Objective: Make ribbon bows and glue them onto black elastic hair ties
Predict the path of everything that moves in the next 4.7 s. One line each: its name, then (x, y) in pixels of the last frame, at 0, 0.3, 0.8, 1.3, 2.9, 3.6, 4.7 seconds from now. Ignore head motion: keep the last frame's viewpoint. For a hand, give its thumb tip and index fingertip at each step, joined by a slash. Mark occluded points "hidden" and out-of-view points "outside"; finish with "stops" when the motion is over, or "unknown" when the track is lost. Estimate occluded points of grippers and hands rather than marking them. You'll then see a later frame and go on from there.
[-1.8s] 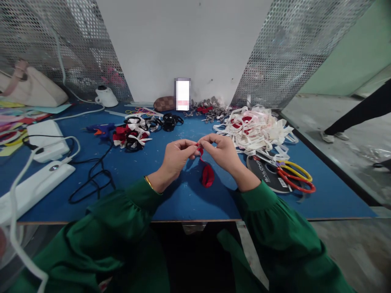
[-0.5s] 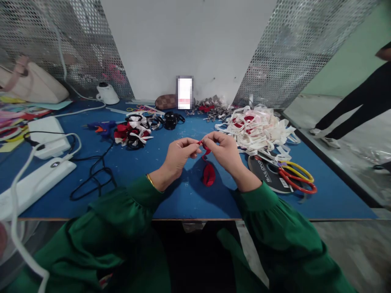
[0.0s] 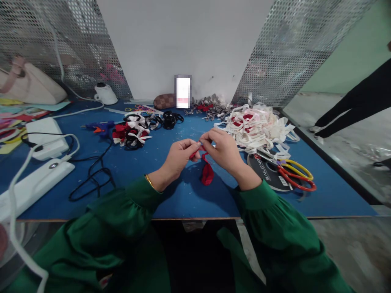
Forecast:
red satin ribbon: (206, 168) (206, 167) (207, 164) (208, 132) (222, 131) (209, 136) (218, 137)
left hand: (203, 143)/(200, 152) (202, 143)/(201, 150) (194, 131)/(192, 142) (186, 127)/(177, 140) unknown
right hand: (202, 140)/(202, 145) (215, 131)/(213, 137) (201, 138)/(204, 147) (220, 124)/(230, 134) (248, 113)/(248, 121) (223, 119)/(221, 128) (246, 105)/(241, 118)

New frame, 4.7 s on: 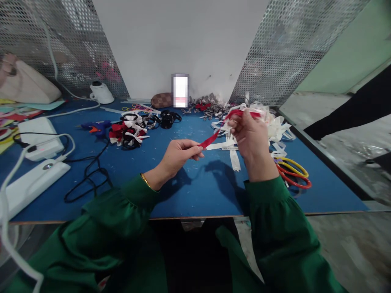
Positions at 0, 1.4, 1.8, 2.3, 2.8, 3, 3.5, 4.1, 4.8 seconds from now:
red satin ribbon: (215, 136) (206, 137) (205, 137) (198, 152) (197, 151) (198, 147) stops
left hand: (206, 148)/(204, 151) (203, 141)/(200, 142) (202, 142)/(202, 142) (198, 142)/(200, 143) (198, 143)/(201, 146) (198, 142)/(200, 144) stops
right hand: (242, 104)/(238, 117) (211, 136)/(214, 138) (212, 131)/(213, 128) (200, 138)/(199, 143) (203, 142)/(201, 146) (204, 139)/(201, 143) (204, 136)/(202, 139) (203, 139)/(200, 143) (204, 138)/(203, 143)

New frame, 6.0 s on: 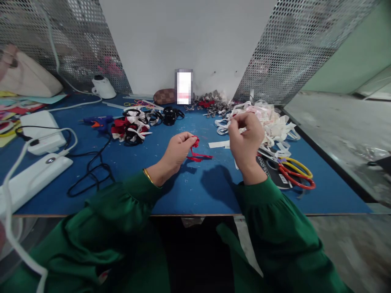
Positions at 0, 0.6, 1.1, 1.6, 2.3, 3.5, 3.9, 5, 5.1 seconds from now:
red satin ribbon: (195, 151) (200, 148) (203, 146) (206, 148) (202, 134) (219, 131) (232, 128) (217, 131) (217, 130)
left hand: (199, 138)/(196, 145) (203, 138)/(201, 145) (204, 135)/(200, 140) (202, 135)/(203, 136) (193, 127)/(195, 127) (205, 139)/(201, 145) (204, 140)/(200, 146) (195, 144)/(202, 143) (196, 144)/(204, 140)
right hand: (235, 123)/(233, 127) (206, 133)/(207, 139) (203, 132)/(200, 148) (203, 138)/(200, 147) (210, 139)/(210, 139) (241, 111)/(245, 125) (268, 103)/(263, 120) (224, 120)/(231, 131) (223, 121)/(229, 132)

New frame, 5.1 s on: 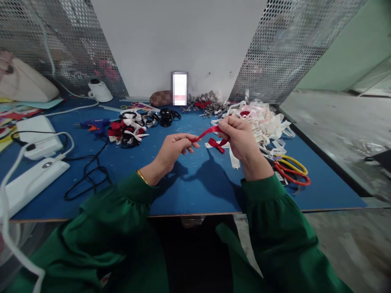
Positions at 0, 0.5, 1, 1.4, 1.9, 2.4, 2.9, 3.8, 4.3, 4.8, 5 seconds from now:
red satin ribbon: (211, 130) (202, 145) (206, 142) (203, 147) (203, 145) (207, 140) (213, 135) (213, 127) (210, 130) (209, 130) (206, 138)
left hand: (191, 144)/(200, 140) (204, 143)/(201, 147) (200, 150)/(203, 148) (205, 145)/(200, 147) (204, 148)/(200, 144) (203, 145)/(197, 144) (201, 142)/(195, 142) (193, 134)/(184, 132) (191, 136)/(187, 135) (191, 136)/(196, 139) (194, 132)/(198, 141)
right hand: (217, 121)/(223, 131) (200, 135)/(209, 144) (207, 130)/(216, 138) (200, 136)/(208, 143) (202, 135)/(209, 143) (209, 129)/(217, 137) (217, 123)/(225, 130) (226, 115)/(231, 125) (222, 118)/(228, 128) (220, 120)/(227, 130) (212, 127)/(220, 135)

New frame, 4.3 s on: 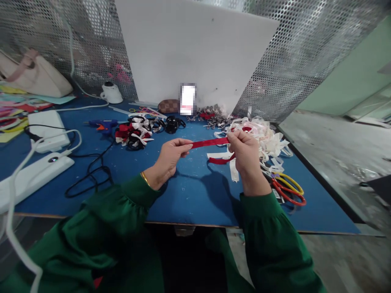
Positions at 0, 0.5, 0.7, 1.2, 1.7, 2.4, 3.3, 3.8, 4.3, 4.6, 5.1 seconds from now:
red satin ribbon: (214, 142) (213, 143) (210, 150) (208, 157) (210, 155) (192, 129) (190, 138) (188, 139) (194, 146) (201, 148) (206, 150)
left hand: (195, 146)/(192, 144) (195, 146)/(199, 149) (200, 143)/(202, 152) (209, 163)/(207, 164) (206, 155)/(205, 158) (193, 136)/(191, 121) (184, 129)/(187, 123) (192, 135)/(191, 120) (195, 142)/(196, 123) (196, 151)/(205, 133) (198, 159)/(210, 144)
right hand: (226, 133)/(230, 142) (224, 134)/(229, 145) (217, 140)/(223, 148) (210, 145)/(217, 153) (213, 141)/(207, 144) (204, 147)/(199, 147) (197, 156)/(198, 160) (194, 157)/(198, 160) (198, 152)/(199, 156) (203, 149)/(200, 149) (209, 145)/(204, 144)

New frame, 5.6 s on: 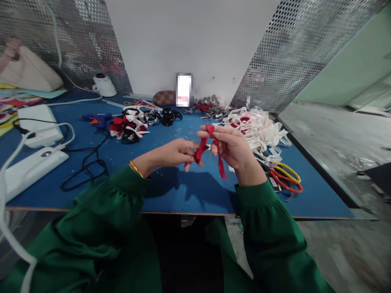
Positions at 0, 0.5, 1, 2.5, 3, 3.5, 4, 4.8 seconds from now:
red satin ribbon: (205, 142) (203, 140) (198, 143) (195, 137) (196, 146) (200, 146) (199, 139) (199, 138)
left hand: (197, 164)/(211, 157) (198, 158)/(212, 149) (197, 152)/(211, 136) (194, 145)/(203, 129) (190, 152)/(207, 137) (194, 157)/(209, 150) (203, 147)/(209, 132) (202, 146)/(208, 128)
right hand: (213, 133)/(203, 128) (210, 141)/(204, 120) (201, 137)/(196, 139) (197, 141)/(190, 138) (196, 141)/(196, 147) (197, 148)/(199, 130) (199, 138)/(195, 138) (202, 138)/(207, 141)

